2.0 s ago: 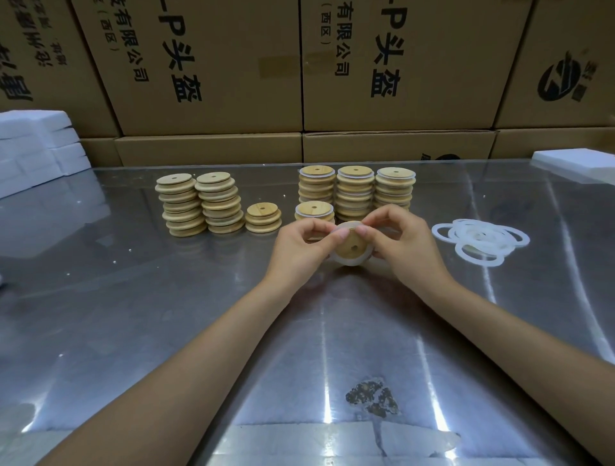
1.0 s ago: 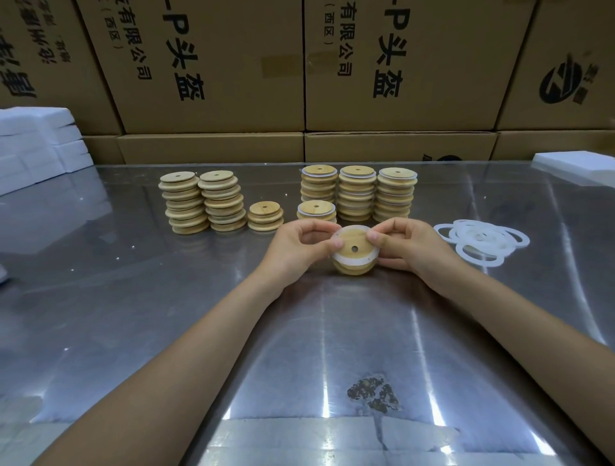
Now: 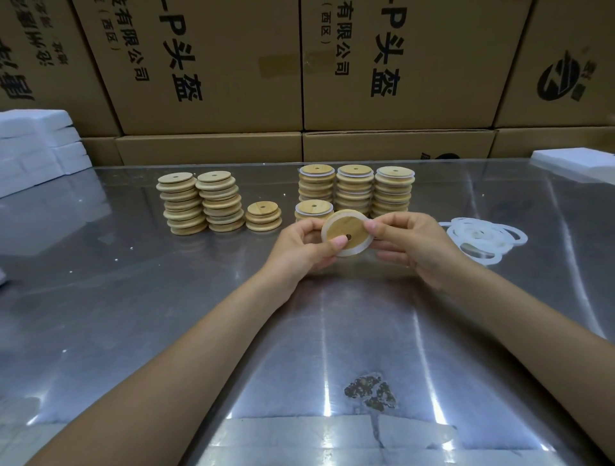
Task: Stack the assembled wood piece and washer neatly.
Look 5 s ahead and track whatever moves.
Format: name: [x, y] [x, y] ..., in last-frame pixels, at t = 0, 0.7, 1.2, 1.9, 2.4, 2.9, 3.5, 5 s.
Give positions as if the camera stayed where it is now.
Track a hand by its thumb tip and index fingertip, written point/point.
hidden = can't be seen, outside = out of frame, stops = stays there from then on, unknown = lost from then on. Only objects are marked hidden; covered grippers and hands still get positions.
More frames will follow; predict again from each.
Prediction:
left hand: [346, 240]/[344, 228] [356, 247]/[341, 234] [353, 235]/[335, 226] [350, 234]/[331, 223] [351, 232]/[336, 220] [364, 251]/[335, 228] [361, 251]/[331, 227] [361, 252]/[322, 235]
right hand: [365, 222]/[364, 227] [357, 221]/[357, 222] [362, 214]/[359, 221] [359, 217]/[354, 218] [361, 214]/[354, 216] [357, 217]/[357, 221] [353, 222]/[356, 224] [350, 221]/[352, 226]

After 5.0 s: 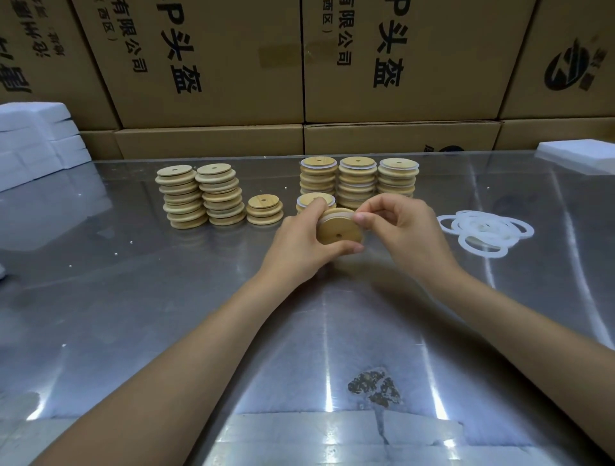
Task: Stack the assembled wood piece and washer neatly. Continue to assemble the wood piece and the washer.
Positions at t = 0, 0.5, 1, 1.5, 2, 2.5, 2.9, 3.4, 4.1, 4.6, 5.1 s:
round wooden lid with hole: [339, 229] [335, 219] [336, 218] [330, 216] [340, 226] [306, 193] [314, 196] stops
white silicone washer ring: [339, 227] [336, 219] [337, 218] [331, 216] [340, 227] [306, 194] [314, 196] stops
round wooden lid with hole: [263, 204] [263, 204] [263, 204] [263, 204] [263, 204] [263, 204] [263, 204] [263, 204] [279, 200] [362, 256] [354, 254]
white silicone washer ring: hidden hidden hidden hidden hidden hidden hidden hidden [419, 228] [392, 210] [356, 245]
left hand: [365, 246]/[324, 228] [358, 231]/[322, 220] [362, 228]/[336, 213] [352, 221]/[331, 211] [363, 248]/[339, 202] [331, 199]/[290, 177] [337, 196]/[293, 182] [294, 224]/[259, 187] [268, 209]/[272, 196] [363, 261]/[370, 242] [363, 272]/[335, 236]
right hand: [353, 214]/[355, 219] [360, 204]/[354, 215] [362, 214]/[362, 217] [353, 224]/[356, 225] [358, 222]/[357, 228] [368, 227]/[369, 232] [370, 232]/[367, 233] [421, 224]/[431, 212] [434, 220]/[425, 211] [413, 197]/[408, 186] [371, 237]/[364, 236]

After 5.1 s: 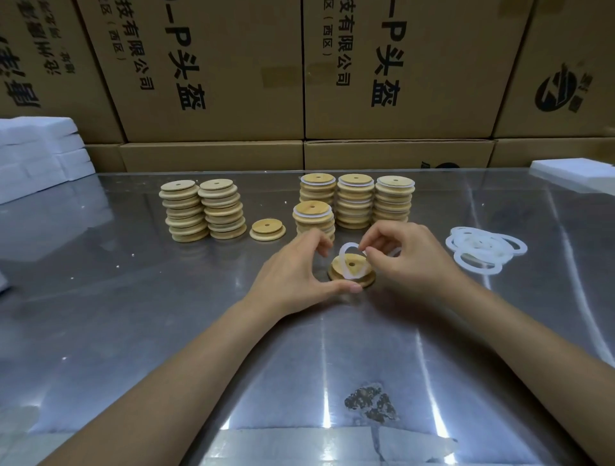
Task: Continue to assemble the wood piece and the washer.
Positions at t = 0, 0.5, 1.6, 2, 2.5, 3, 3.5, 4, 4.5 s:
round wooden lid with hole: [351, 270] [349, 269] [340, 254] [345, 253] [345, 254] [346, 254] [349, 256] [342, 252] [336, 250]
white silicone washer ring: [354, 260] [352, 271] [341, 256] [346, 253] [347, 253] [348, 254] [350, 254] [344, 253] [339, 249]
left hand: [360, 288]/[333, 252] [354, 279]/[344, 255] [339, 243]/[333, 237] [336, 237]/[336, 238] [332, 239]/[333, 241] [331, 241]/[333, 242] [337, 259]/[334, 240] [338, 267]/[338, 254] [341, 267]/[338, 246]
right hand: [368, 253]/[362, 252] [350, 260]/[351, 258] [343, 247]/[352, 239] [356, 233]/[357, 238] [358, 231]/[358, 237] [361, 234]/[361, 240] [359, 240]/[362, 241] [361, 238]/[361, 243] [350, 236]/[357, 236]

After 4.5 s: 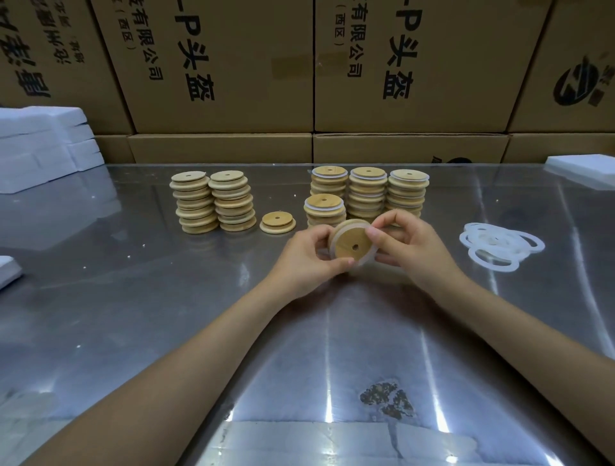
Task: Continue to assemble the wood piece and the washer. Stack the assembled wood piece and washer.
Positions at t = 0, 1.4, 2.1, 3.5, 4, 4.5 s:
round wooden lid with hole: [352, 243] [345, 250] [345, 243] [328, 210] [324, 195] [327, 193]
white silicone washer ring: [353, 243] [346, 250] [345, 243] [328, 209] [324, 194] [327, 193]
left hand: [354, 261]/[351, 240] [369, 257]/[345, 247] [360, 244]/[340, 238] [344, 228]/[318, 190] [342, 203]/[307, 183] [346, 203]/[291, 179]
right hand: [365, 230]/[372, 230] [354, 232]/[366, 242] [362, 225]/[363, 233] [375, 226]/[375, 237] [375, 242]/[371, 242] [374, 243]/[370, 242]

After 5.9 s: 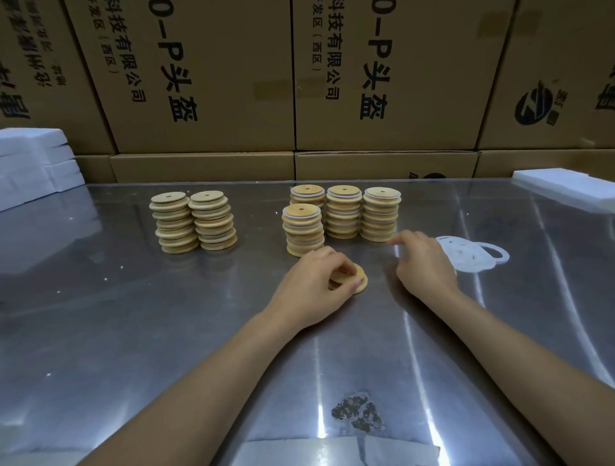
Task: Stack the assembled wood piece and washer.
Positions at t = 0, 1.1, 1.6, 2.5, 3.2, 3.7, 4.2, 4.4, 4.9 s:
round wooden lid with hole: [349, 278] [341, 274] [352, 267] [344, 254] stops
white silicone washer ring: hidden [359, 254] [363, 265] [344, 255] [344, 258] [344, 258] [349, 258] [347, 260] [342, 256]
left hand: [359, 279]/[354, 271] [355, 283]/[340, 248] [365, 284]/[349, 229] [333, 248]/[333, 236] [331, 248]/[334, 245] [328, 246]/[331, 245] [337, 257]/[327, 256] [330, 258]/[324, 261] [331, 257]/[323, 249]
right hand: [406, 257]/[390, 239] [358, 231]/[358, 225] [352, 245]/[356, 250] [350, 238]/[360, 239] [352, 240]/[355, 246] [354, 241]/[359, 248] [358, 242]/[363, 252] [358, 247]/[363, 256] [354, 254]/[356, 253]

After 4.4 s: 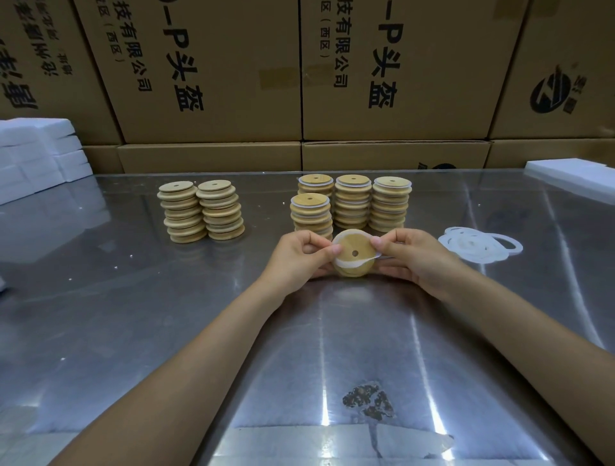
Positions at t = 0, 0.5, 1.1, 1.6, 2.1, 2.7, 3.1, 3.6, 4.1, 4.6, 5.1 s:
round wooden lid with hole: [354, 253] [352, 248] [351, 235] [339, 247] [340, 242] [333, 232] [335, 231] [341, 240] [336, 243] [335, 236] [344, 238]
white silicone washer ring: [357, 250] [352, 245] [352, 237] [340, 247] [342, 242] [333, 231] [336, 230] [341, 239] [336, 242] [335, 236] [343, 239]
left hand: [340, 247]/[334, 250] [341, 246]/[332, 239] [345, 253]/[348, 236] [351, 262]/[346, 240] [359, 258]/[351, 231] [352, 245]/[343, 224] [352, 244]/[343, 224] [357, 249]/[351, 243] [355, 245]/[348, 237] [354, 239]/[345, 230] [360, 266]/[342, 211]
right hand: [368, 236]/[373, 245] [364, 244]/[366, 243] [369, 222]/[361, 221] [349, 233]/[354, 234] [354, 226]/[355, 229] [355, 230]/[356, 234] [360, 225]/[359, 229] [360, 225]/[362, 229] [349, 235]/[356, 235] [351, 235]/[356, 234] [359, 235]/[360, 243]

